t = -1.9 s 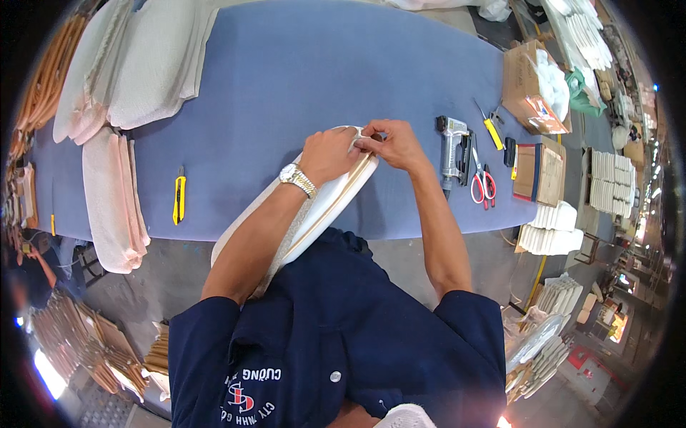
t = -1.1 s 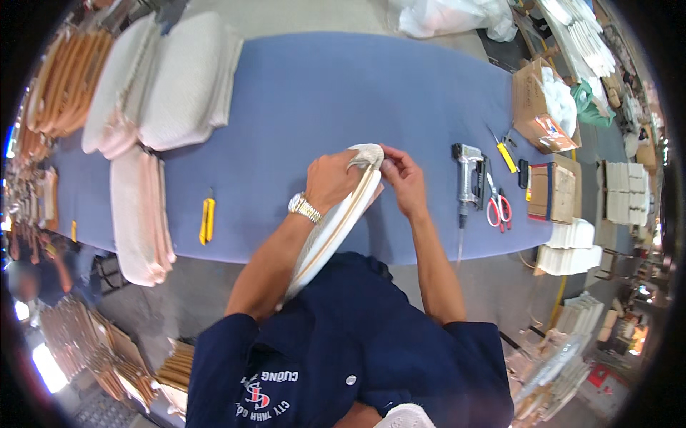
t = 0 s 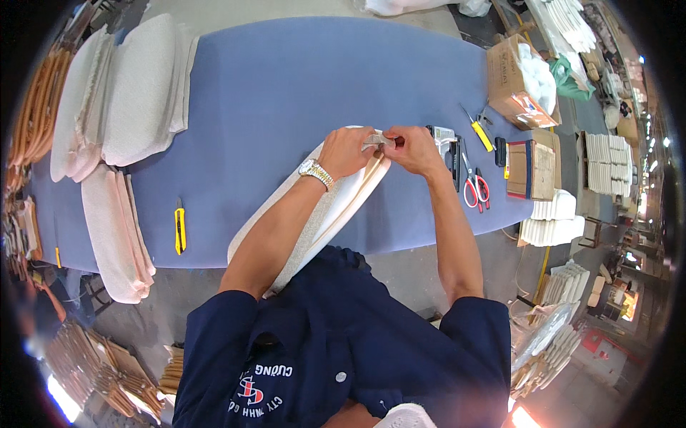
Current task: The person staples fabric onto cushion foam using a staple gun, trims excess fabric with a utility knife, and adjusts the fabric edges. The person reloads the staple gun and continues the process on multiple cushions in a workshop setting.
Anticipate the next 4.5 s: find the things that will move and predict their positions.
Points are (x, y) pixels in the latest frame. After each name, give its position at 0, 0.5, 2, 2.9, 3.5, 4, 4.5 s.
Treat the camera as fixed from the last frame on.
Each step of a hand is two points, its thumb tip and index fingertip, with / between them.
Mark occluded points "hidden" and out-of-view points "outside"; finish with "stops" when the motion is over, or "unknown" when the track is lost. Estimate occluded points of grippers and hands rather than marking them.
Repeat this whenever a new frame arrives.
beige fabric-covered cushion: (319, 205) (322, 204) (335, 194) (344, 186) (333, 184) (308, 179) (299, 186)
left hand: (375, 148)/(373, 136) (375, 145)/(372, 135) (297, 252)/(282, 225) (353, 193)/(331, 156) (334, 179)/(322, 141) (266, 219)/(267, 216) (261, 209)/(273, 202)
right hand: (385, 147)/(387, 137) (391, 143)/(388, 135) (385, 196)/(373, 204) (385, 162)/(369, 177) (384, 160)/(370, 172) (342, 191)/(342, 188) (307, 232)/(318, 249)

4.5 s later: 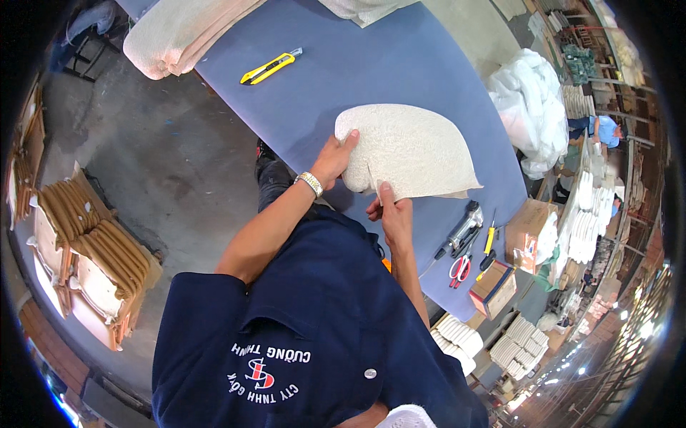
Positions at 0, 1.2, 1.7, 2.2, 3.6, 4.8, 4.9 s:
beige fabric-covered cushion: (407, 150) (423, 134) (424, 127) (429, 119) (410, 117) (429, 149) (418, 142)
silver pneumatic staple gun: (463, 228) (463, 228) (463, 228) (463, 228) (463, 228) (433, 200) (411, 197)
left hand: (355, 132)/(352, 139) (361, 157)/(362, 131) (356, 151)/(363, 122) (346, 141)/(357, 118) (331, 122)/(328, 102) (360, 160)/(358, 131) (360, 162)/(356, 130)
right hand: (385, 182)/(373, 202) (381, 132)/(379, 160) (381, 132)/(372, 157) (370, 131)/(360, 147) (386, 159)/(383, 156) (407, 212)/(412, 200) (388, 211)/(391, 202)

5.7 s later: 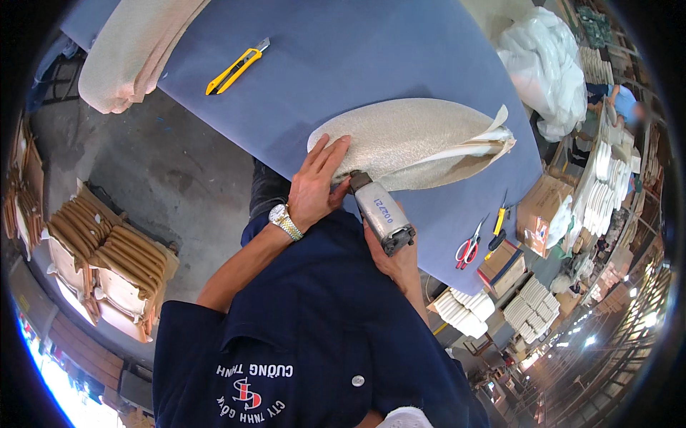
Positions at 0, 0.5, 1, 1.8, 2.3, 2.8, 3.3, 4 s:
beige fabric-covered cushion: (409, 142) (413, 142) (421, 140) (428, 129) (427, 127) (428, 126) (421, 135) (420, 139)
silver pneumatic staple gun: (381, 212) (378, 210) (376, 196) (375, 184) (365, 186) (355, 185) (369, 188) (365, 197)
left hand: (346, 179)/(347, 138) (337, 182)/(352, 138) (338, 174)/(341, 129) (319, 154)/(341, 124) (315, 153)/(339, 122) (316, 153)/(337, 123) (328, 160)/(333, 124) (322, 171)/(337, 131)
right hand: (364, 227)/(373, 209) (362, 224)/(370, 202) (357, 213)/(367, 188) (352, 195)/(361, 175) (345, 199)/(354, 178) (342, 197)/(351, 170) (349, 204)/(359, 179) (348, 214)/(357, 190)

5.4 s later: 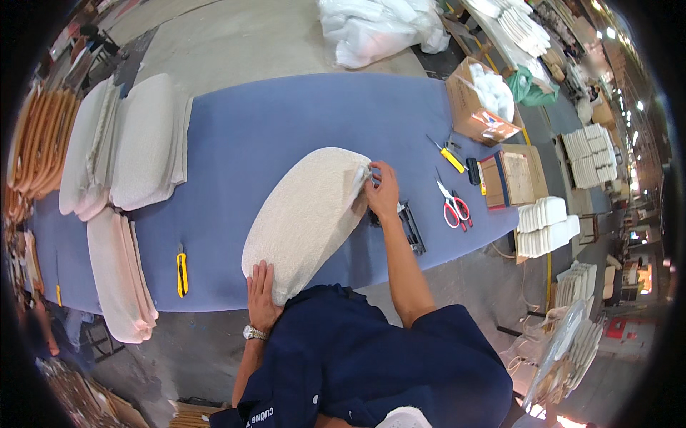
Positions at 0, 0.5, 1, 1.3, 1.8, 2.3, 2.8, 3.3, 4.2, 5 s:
beige fabric-covered cushion: (304, 221) (283, 254) (291, 272) (292, 278) (293, 271) (293, 266) (292, 267) (281, 267) (278, 264) (292, 257)
left hand: (283, 296)/(270, 264) (248, 339)/(233, 302) (299, 280)/(283, 225) (328, 256)/(331, 208) (323, 258)/(332, 222) (322, 262)/(336, 234) (321, 261)/(329, 229) (309, 224)/(318, 207) (321, 223)/(327, 197) (337, 235)/(327, 207)
right hand: (368, 179)/(375, 165) (338, 188)/(335, 176) (327, 233)/(329, 233) (327, 224)/(327, 242) (340, 224)/(329, 247) (340, 233)/(332, 255) (343, 240)/(337, 264) (323, 227)/(317, 245) (323, 229)/(315, 245) (393, 234)/(404, 219)

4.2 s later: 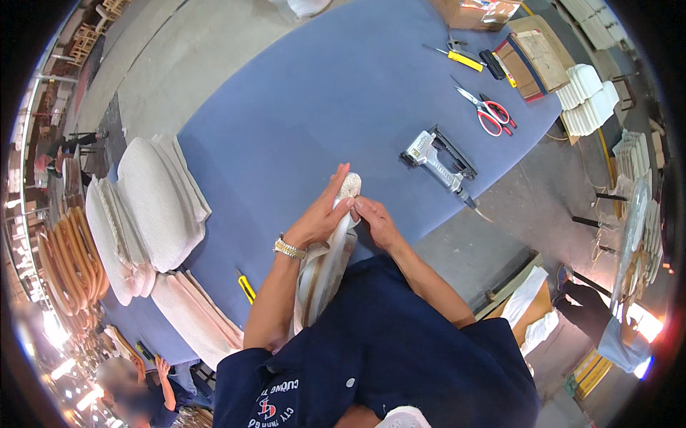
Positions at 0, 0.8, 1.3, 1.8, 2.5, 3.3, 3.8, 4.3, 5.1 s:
beige fabric-covered cushion: (326, 257) (342, 241) (343, 240) (343, 246) (340, 241) (342, 237) (345, 245) (352, 219) (351, 225)
silver pneumatic staple gun: (437, 160) (437, 147) (413, 212) (410, 214) (403, 222) (391, 222) (437, 147) (430, 152) (430, 152)
left hand: (351, 198)/(346, 165) (373, 201)/(351, 175) (369, 210)/(351, 177) (368, 219)/(355, 177) (362, 216)/(341, 179) (365, 220)/(345, 178) (361, 200)/(339, 174) (370, 177)/(349, 158) (255, 279)/(242, 277)
right hand: (356, 202)/(355, 219) (434, 169)/(440, 147) (404, 231)/(399, 195) (401, 231)/(393, 196) (394, 239)/(389, 201) (384, 236)/(378, 201) (424, 162)/(426, 136) (477, 111)/(478, 101) (457, 139)/(460, 130)

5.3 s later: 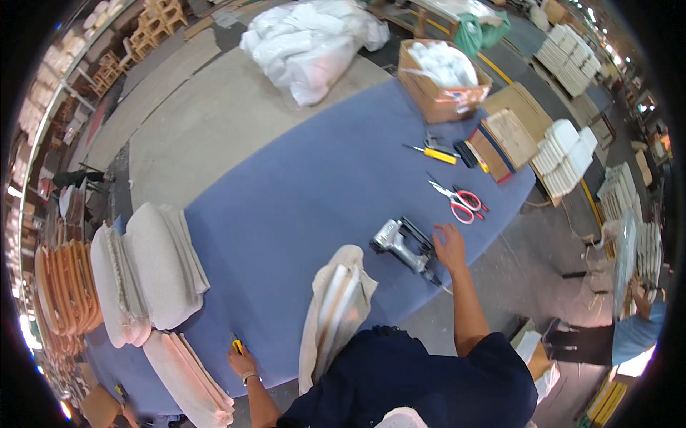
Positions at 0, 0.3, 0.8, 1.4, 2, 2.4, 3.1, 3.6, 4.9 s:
beige fabric-covered cushion: (336, 314) (336, 314) (321, 321) (332, 303) (326, 329) (324, 322) (329, 323) (328, 321) (328, 315)
yellow utility knife: (238, 348) (236, 289) (315, 284) (338, 348) (345, 290) (354, 286) (351, 289) (348, 291) (297, 345)
left hand: (242, 347)/(230, 343) (240, 284)/(218, 275) (272, 280)/(269, 269) (317, 311)/(338, 309) (338, 291)/(329, 262) (339, 287)/(339, 261) (341, 293)/(346, 271) (338, 288)/(338, 262) (282, 315)/(273, 294)
right hand: (436, 234)/(437, 226) (414, 238)/(412, 231) (339, 271)/(349, 264) (354, 268)/(358, 271) (354, 270)/(357, 275) (351, 265)/(355, 269) (359, 265)/(361, 270) (361, 273)/(361, 274) (448, 251)/(450, 249)

